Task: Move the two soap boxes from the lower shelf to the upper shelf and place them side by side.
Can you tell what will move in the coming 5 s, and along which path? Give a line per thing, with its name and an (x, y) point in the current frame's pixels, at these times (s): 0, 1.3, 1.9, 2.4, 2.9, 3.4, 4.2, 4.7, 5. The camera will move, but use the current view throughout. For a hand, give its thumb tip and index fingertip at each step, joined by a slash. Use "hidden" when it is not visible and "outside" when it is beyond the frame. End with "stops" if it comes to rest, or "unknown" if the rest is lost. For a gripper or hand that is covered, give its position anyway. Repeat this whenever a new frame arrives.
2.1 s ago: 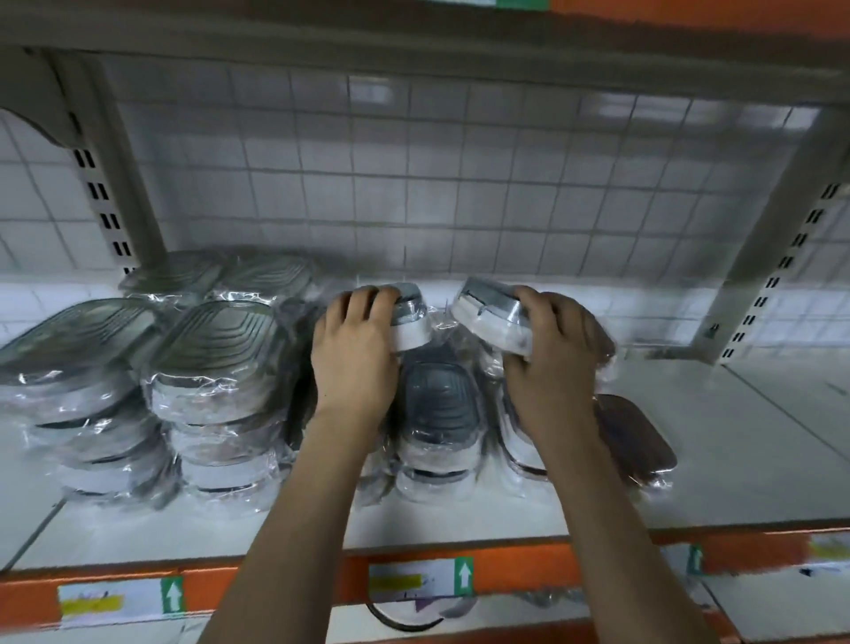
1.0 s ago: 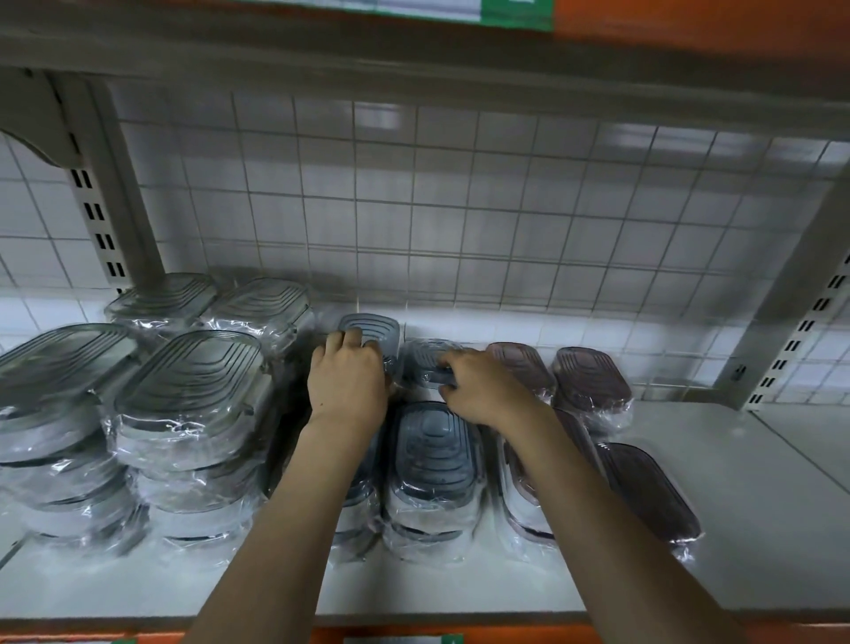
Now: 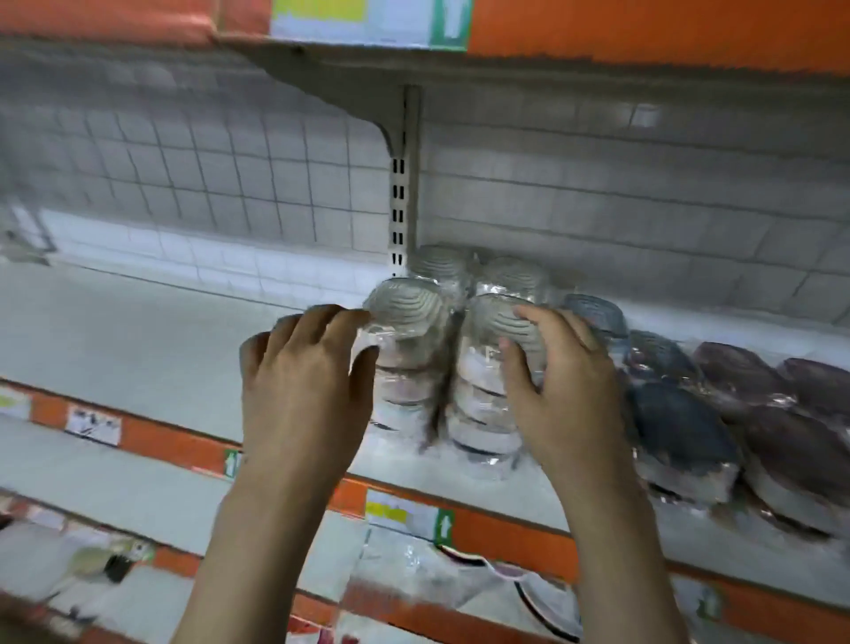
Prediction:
left hand: (362, 351)/(358, 322) outside outside outside outside outside outside outside outside
right hand: (509, 335)/(512, 307) outside outside outside outside outside outside outside outside

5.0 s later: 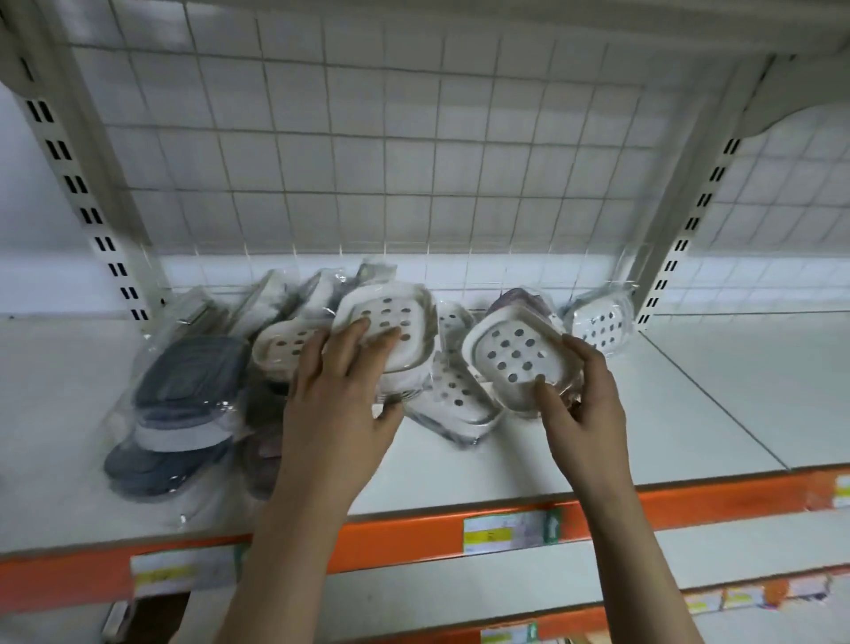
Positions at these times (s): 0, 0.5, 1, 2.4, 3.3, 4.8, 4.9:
green-lidded white soap box: (389, 332) (632, 374) (697, 371) outside outside outside outside
green-lidded white soap box: (518, 359) (732, 391) (755, 383) outside outside outside outside
left hand: (393, 410)/(392, 334) (649, 443)/(648, 374) (730, 418)/(692, 374) outside outside outside outside
right hand: (542, 385)/(557, 333) (779, 413)/(781, 359) (803, 411)/(817, 354) outside outside outside outside

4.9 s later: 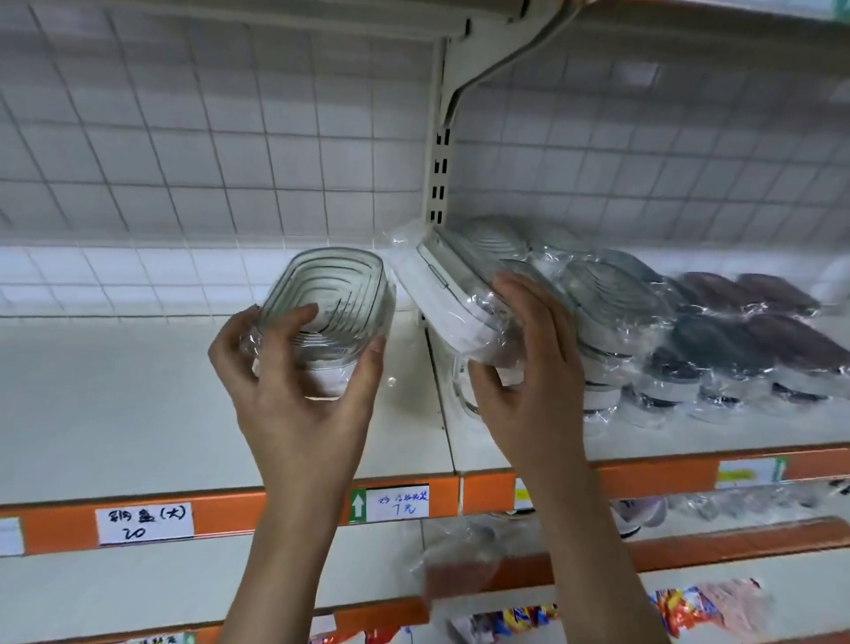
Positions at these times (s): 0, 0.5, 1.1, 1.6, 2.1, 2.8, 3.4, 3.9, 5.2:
green-lidded white soap box: (325, 316) (373, 304) (496, 234) (515, 228) (506, 232) (500, 233) (500, 233) hidden hidden
green-lidded white soap box: (458, 292) (505, 268) (550, 219) (547, 232) (541, 238) (559, 226) (559, 226) hidden hidden
left hand: (374, 345)/(322, 310) (426, 332)/(374, 294) (552, 262)/(497, 227) (555, 213)/(498, 206) (519, 240)/(489, 201) (566, 266)/(518, 273) (131, 400)/(101, 363) outside outside
right hand: (478, 346)/(497, 275) (530, 327)/(556, 255) (612, 258)/(608, 185) (571, 244)/(570, 193) (565, 231)/(557, 207) (569, 267)/(555, 229) (238, 374)/(240, 318) outside outside

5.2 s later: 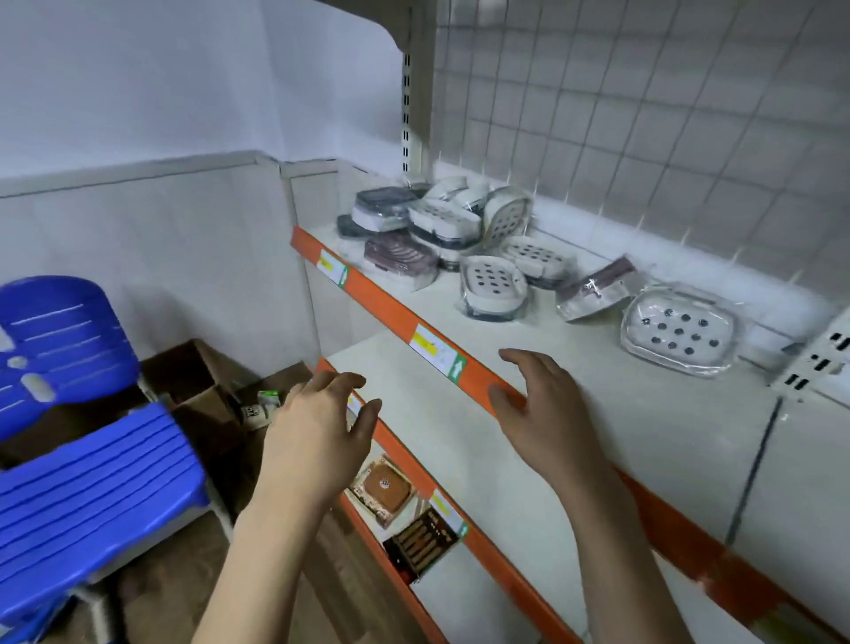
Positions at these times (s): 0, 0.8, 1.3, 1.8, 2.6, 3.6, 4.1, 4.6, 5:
green-lidded white soap box: (445, 191) (445, 191) (445, 191) (458, 192) (443, 183) (442, 154) (439, 164) (434, 162) (499, 210)
green-lidded white soap box: (503, 216) (503, 216) (503, 216) (503, 211) (504, 207) (509, 216) (497, 234) (501, 227) (587, 271)
left hand: (376, 397)/(361, 390) (383, 230)/(385, 230) (448, 181)/(452, 169) (460, 200)/(473, 186) (443, 167)/(455, 159) (419, 170)/(447, 136) (437, 196)/(433, 146) (436, 184)/(437, 118) (495, 232)/(490, 193)
right hand: (494, 386)/(499, 352) (457, 255)/(469, 236) (484, 203)/(501, 178) (479, 212)/(507, 185) (487, 211)/(512, 180) (480, 220)/(514, 185) (470, 237)/(503, 205) (467, 227)/(506, 203) (540, 270)/(606, 259)

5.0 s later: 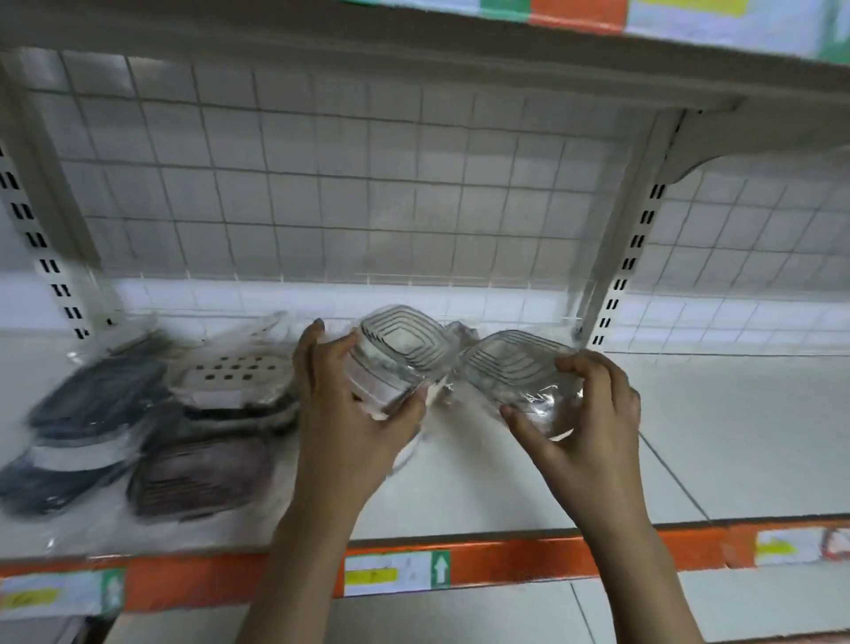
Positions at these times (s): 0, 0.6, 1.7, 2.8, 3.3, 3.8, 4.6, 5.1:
green-lidded white soap box: (398, 356) (589, 409) outside outside outside outside outside outside
green-lidded white soap box: (521, 376) (695, 420) outside outside outside outside outside outside
left hand: (426, 391)/(364, 336) (624, 444)/(563, 386) outside outside outside outside outside outside
right hand: (511, 409)/(552, 363) (665, 454)/(727, 419) outside outside outside outside outside outside

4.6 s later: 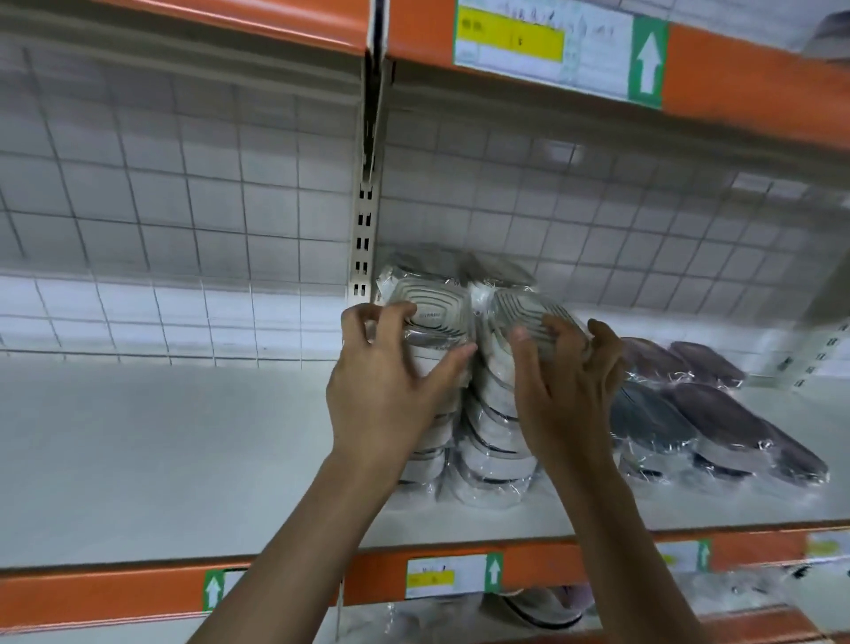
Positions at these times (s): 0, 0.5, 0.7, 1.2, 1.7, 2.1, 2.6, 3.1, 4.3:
green-lidded white soap box: (432, 323) (444, 318) (441, 323) (419, 342) hidden hidden hidden hidden hidden
green-lidded white soap box: (526, 329) (520, 321) (525, 326) (517, 352) hidden hidden hidden hidden hidden
left hand: (473, 343)/(416, 299) (487, 341)/(425, 303) (477, 327)/(411, 283) (210, 476)/(181, 440) outside unknown
right hand: (521, 339)/(543, 317) (519, 320)/(533, 306) (540, 316)/(553, 297) (354, 428)/(362, 395) outside outside outside outside outside

